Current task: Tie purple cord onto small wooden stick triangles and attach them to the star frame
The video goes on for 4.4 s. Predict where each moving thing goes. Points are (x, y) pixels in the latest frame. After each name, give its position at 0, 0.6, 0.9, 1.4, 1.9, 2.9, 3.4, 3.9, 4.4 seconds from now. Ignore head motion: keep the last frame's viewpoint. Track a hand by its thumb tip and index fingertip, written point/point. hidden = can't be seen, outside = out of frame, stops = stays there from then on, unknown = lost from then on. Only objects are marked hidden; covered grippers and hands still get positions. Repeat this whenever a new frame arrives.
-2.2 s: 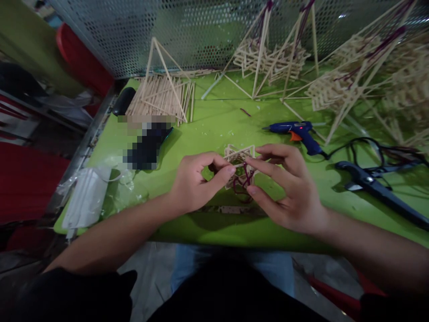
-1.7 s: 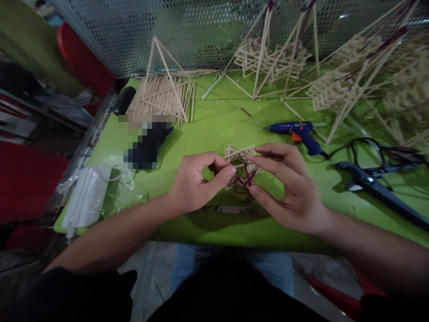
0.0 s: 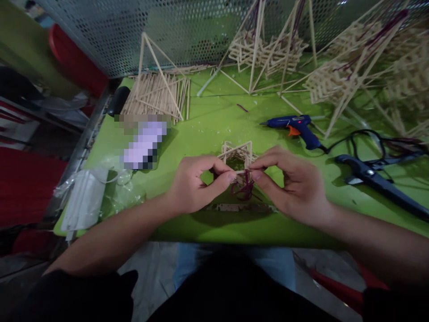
short wooden stick: (242, 172) (242, 174) (243, 175) (242, 177) (240, 177) (241, 183) (241, 181) (241, 174) (237, 168)
left hand: (235, 175)/(231, 180) (236, 177)/(232, 183) (237, 177)/(233, 184) (237, 178)/(233, 183) (241, 181)/(234, 180) (242, 191)/(233, 184) (240, 188)/(231, 184) (237, 182)/(229, 180) (230, 168)/(227, 175)
right hand: (251, 173)/(249, 171) (248, 175)/(247, 176) (248, 177)/(244, 179) (247, 178)/(242, 181) (250, 174)/(243, 178) (247, 181)/(240, 181) (251, 178)/(243, 177) (253, 183)/(244, 161) (284, 163)/(284, 182)

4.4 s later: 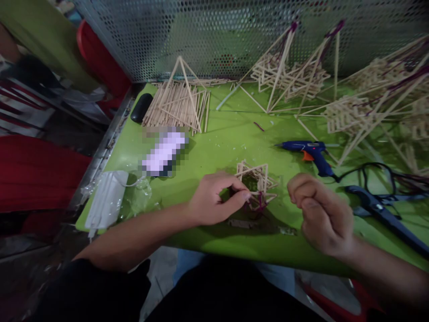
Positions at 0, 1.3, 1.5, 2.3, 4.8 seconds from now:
short wooden stick: (257, 193) (272, 192) (273, 193) (272, 195) (281, 196)
left hand: (250, 193)/(247, 198) (159, 137)/(171, 132) (158, 135)/(170, 129) unknown
right hand: (303, 196)/(301, 213) (279, 195)/(271, 194) (278, 195)/(271, 194) (278, 199)/(270, 196) (284, 203)/(278, 198)

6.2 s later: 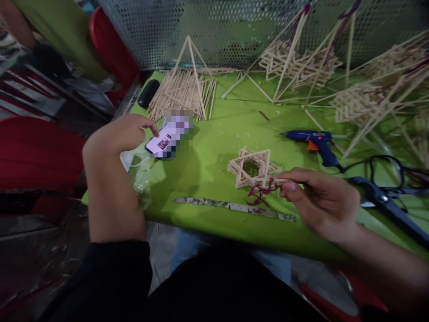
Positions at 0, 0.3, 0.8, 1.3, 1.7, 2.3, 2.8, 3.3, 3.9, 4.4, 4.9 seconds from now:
purple cord: (261, 191) (260, 190) (262, 191) (261, 191) (265, 185) (273, 181) (289, 175) (296, 177) (266, 168) (254, 169) (258, 175)
short wooden stick: (278, 180) (277, 179) (279, 180) (278, 182) (281, 169) (295, 159) (320, 144) (318, 155) hidden hidden hidden
left hand: (144, 136)/(156, 137) (152, 141)/(161, 123) (153, 151)/(155, 121) (158, 153)/(157, 119) (163, 130)/(161, 117) (222, 120)/(227, 124) (256, 117)/(252, 114) (289, 169)/(284, 164) (253, 157)/(252, 158) (255, 167)/(246, 173) (273, 179)/(255, 188)
right hand: (280, 185)/(273, 179) (279, 185)/(273, 179) (281, 187)/(275, 180) (279, 187)/(274, 182) (284, 173)/(276, 173) (296, 164)/(291, 163) (319, 168)/(318, 161) (327, 171)/(313, 155) (280, 195)/(279, 192) (309, 136)/(311, 144) (264, 184)/(261, 180)

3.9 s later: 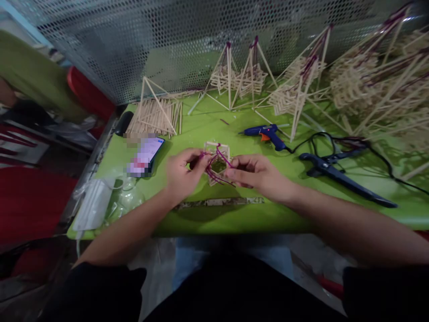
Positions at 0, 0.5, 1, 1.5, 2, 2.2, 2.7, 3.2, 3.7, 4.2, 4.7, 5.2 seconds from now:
left hand: (209, 156)/(210, 157) (214, 164)/(211, 171) (224, 169)/(217, 181) (213, 163)/(206, 181) (211, 163)/(204, 181) (212, 162)/(204, 181) (213, 163)/(202, 181) (213, 163)/(199, 179) (213, 164)/(200, 179) (207, 168)/(210, 171) stops
right hand: (223, 178)/(231, 178) (252, 131)/(256, 136) (224, 176)/(217, 173) (224, 192)/(221, 198) (234, 207)/(239, 202) (224, 172)/(226, 161) (224, 160)/(232, 163) (231, 157)/(233, 161) (228, 167)/(229, 166) (229, 164)/(229, 166) (231, 161)/(229, 154) (224, 198)/(225, 201)

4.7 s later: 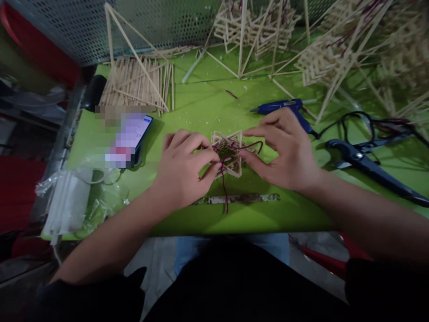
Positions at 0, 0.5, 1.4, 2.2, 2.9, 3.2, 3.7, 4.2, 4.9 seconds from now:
right hand: (245, 149)/(242, 140) (233, 195)/(233, 198) (250, 174)/(263, 172) (261, 159)/(263, 163) (261, 142)/(267, 149) (253, 117)/(253, 130) (246, 125)/(247, 133) (245, 135)/(242, 132) (230, 194)/(248, 186)

